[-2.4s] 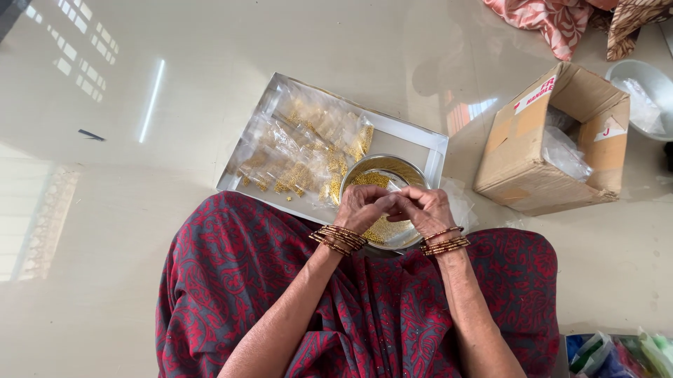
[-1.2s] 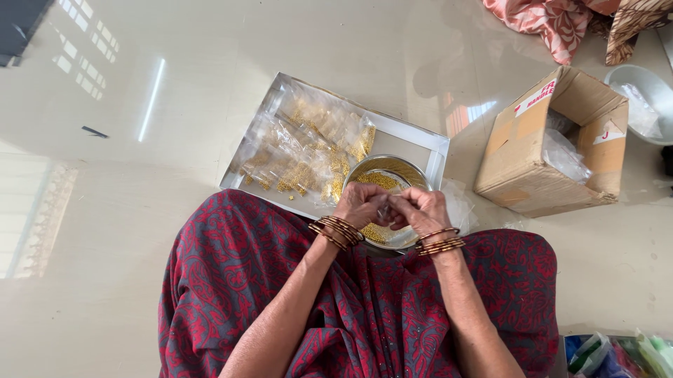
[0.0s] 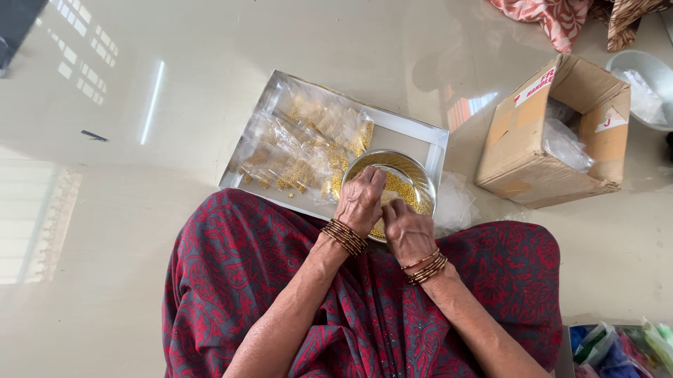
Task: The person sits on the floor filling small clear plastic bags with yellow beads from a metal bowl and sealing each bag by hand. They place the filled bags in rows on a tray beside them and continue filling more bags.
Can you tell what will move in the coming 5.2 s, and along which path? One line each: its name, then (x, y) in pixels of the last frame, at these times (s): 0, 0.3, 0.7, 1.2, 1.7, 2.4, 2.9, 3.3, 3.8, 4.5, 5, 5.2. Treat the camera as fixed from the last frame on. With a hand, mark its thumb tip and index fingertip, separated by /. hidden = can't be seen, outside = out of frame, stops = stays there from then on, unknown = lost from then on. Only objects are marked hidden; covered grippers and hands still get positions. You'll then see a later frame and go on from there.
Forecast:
small clear plastic bag of yellow beads: (387, 197) (385, 202) (379, 201) (378, 205) (371, 205) (362, 191) (362, 186) (359, 190) (372, 204) (382, 197) (377, 193) (377, 195)
left hand: (379, 191)/(382, 178) (378, 198)/(382, 197) (374, 202)/(379, 193) (372, 202)/(374, 197) (361, 205)/(368, 199) (363, 187)/(355, 178) (343, 185)/(358, 173) (344, 182)/(356, 171) (357, 205)/(363, 195) (374, 206)/(378, 195) (359, 193)/(371, 177) (358, 194)/(372, 183)
right hand: (390, 215)/(384, 202) (392, 218)/(387, 207) (380, 221)/(376, 204) (384, 220)/(377, 208) (376, 218)/(378, 207) (358, 222)/(359, 204) (375, 221)/(383, 183) (360, 231)/(355, 200) (376, 216)/(374, 212) (378, 194)/(381, 187) (398, 188)/(388, 185) (382, 210)/(388, 182)

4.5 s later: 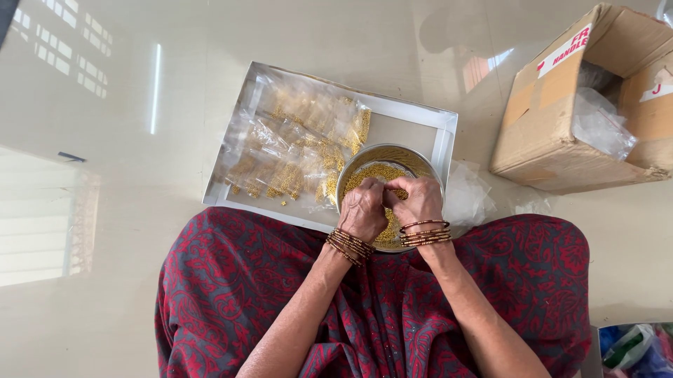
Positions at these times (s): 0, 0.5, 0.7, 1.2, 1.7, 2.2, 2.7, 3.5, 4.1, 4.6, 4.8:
small clear plastic bag of yellow beads: (387, 197) (380, 194) (380, 197) (388, 192) (391, 197) (388, 199) (359, 167) (356, 122) (369, 129) stops
small clear plastic bag of yellow beads: hidden hidden hidden hidden hidden hidden hidden (428, 201) (407, 206) (396, 199) (396, 201)
left hand: (380, 205)/(383, 193) (362, 193)/(374, 175) (360, 196)/(375, 182) (378, 181)/(366, 168) (384, 198)/(389, 203) (381, 199)/(374, 209) (354, 171)/(359, 182) (336, 126)/(343, 124) (367, 206)/(366, 206) (385, 206)/(389, 212) (383, 204)/(383, 212)
right hand: (383, 193)/(386, 185) (404, 187)/(392, 184) (388, 212)/(393, 180) (407, 195)/(403, 189) (415, 189)/(409, 183) (410, 196)/(406, 190) (419, 188)/(421, 177) (424, 216)/(442, 203) (433, 196)/(432, 191) (424, 195)/(421, 189) (427, 193)/(421, 189)

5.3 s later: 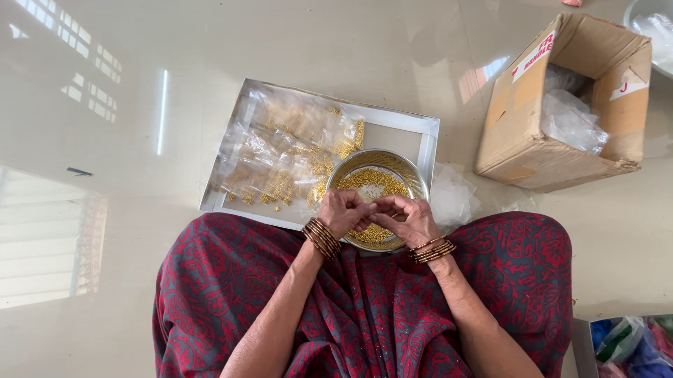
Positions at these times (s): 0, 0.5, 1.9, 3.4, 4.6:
left hand: (372, 203)/(365, 211) (376, 211)/(366, 219) (343, 189)/(352, 183) (360, 199)/(362, 197) (350, 185)/(362, 184)
right hand: (374, 218)/(374, 204) (378, 218)/(376, 207) (363, 230)/(370, 206) (377, 215)/(377, 214) (392, 192)/(388, 188)

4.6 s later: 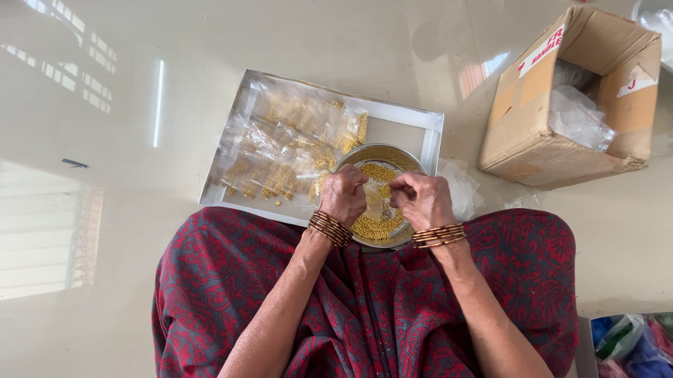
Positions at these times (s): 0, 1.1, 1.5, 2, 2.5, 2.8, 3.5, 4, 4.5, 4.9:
small clear plastic bag of yellow beads: (374, 200) (372, 202) (374, 202) (381, 188) (387, 186) (383, 195) (362, 122) (351, 125) (366, 127) (366, 127)
left hand: (353, 183)/(365, 182) (354, 192)/(363, 184) (361, 190)/(367, 187) (354, 173)/(347, 163) (372, 197)/(375, 196) (372, 200)/(373, 197) (355, 110)/(355, 114) (339, 118)/(344, 121) (360, 135)/(355, 117) (383, 198)/(379, 192)
right hand: (395, 190)/(392, 186) (383, 202)/(382, 197) (378, 199)/(384, 187) (399, 193)/(393, 186) (399, 196)/(394, 190) (395, 200)/(391, 192) (423, 190)/(420, 185) (458, 199)/(474, 185) (468, 194)/(467, 188) (468, 186)/(469, 178)

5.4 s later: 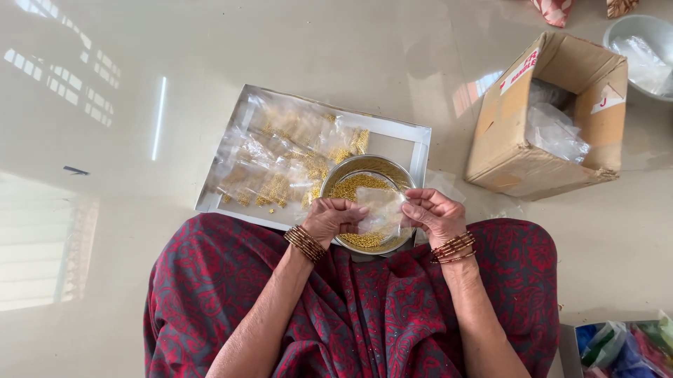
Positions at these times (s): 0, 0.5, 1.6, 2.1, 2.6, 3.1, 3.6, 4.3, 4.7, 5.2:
small clear plastic bag: (385, 208) (431, 195) (401, 199) (400, 205) (373, 212) (368, 213) (359, 204) (353, 204) (362, 207) (363, 216)
small empty clear plastic bag: (379, 212) (367, 207) (422, 261) (382, 268) stops
left hand: (362, 209)/(362, 212) (346, 208)/(348, 202) (406, 249)/(405, 252) (387, 239)/(387, 215) (353, 211)/(353, 216) (358, 211)/(348, 218) (356, 209)/(355, 213) (358, 213)/(350, 209) (353, 214)/(357, 188) (350, 223)/(352, 213)
right hand: (408, 206)/(408, 194) (440, 195)/(443, 184) (437, 194)/(437, 180) (424, 192)/(427, 180) (411, 192)/(389, 195) (398, 194)/(402, 195) (354, 223)/(362, 201) (359, 218)/(361, 209) (371, 211)/(373, 200) (361, 219)/(370, 197)

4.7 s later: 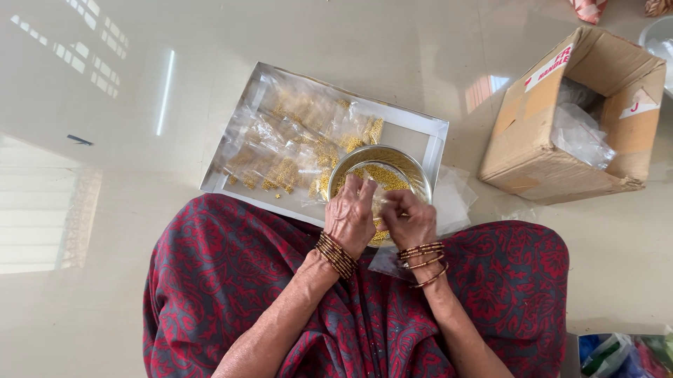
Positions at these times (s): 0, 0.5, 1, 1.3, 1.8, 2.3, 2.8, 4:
small clear plastic bag: (376, 200) (377, 209) (377, 215) (377, 210) (325, 186) (318, 184) (319, 188) (334, 189)
small empty clear plastic bag: (385, 262) (385, 262) (385, 262) hidden hidden hidden (397, 210) (424, 194)
left hand: (367, 206)/(374, 180) (362, 215)/(366, 205) (367, 213)/(377, 200) (369, 201)/(371, 197) (321, 173)/(318, 170) (317, 174)/(311, 172) (305, 175)/(318, 174) (322, 180)/(333, 179)
right hand: (385, 204)/(388, 193) (376, 212)/(386, 190) (388, 206)/(383, 194) (387, 213)/(380, 194) (377, 218)/(397, 184) (381, 225)/(402, 206) (402, 211)/(398, 205) (437, 204)/(430, 193)

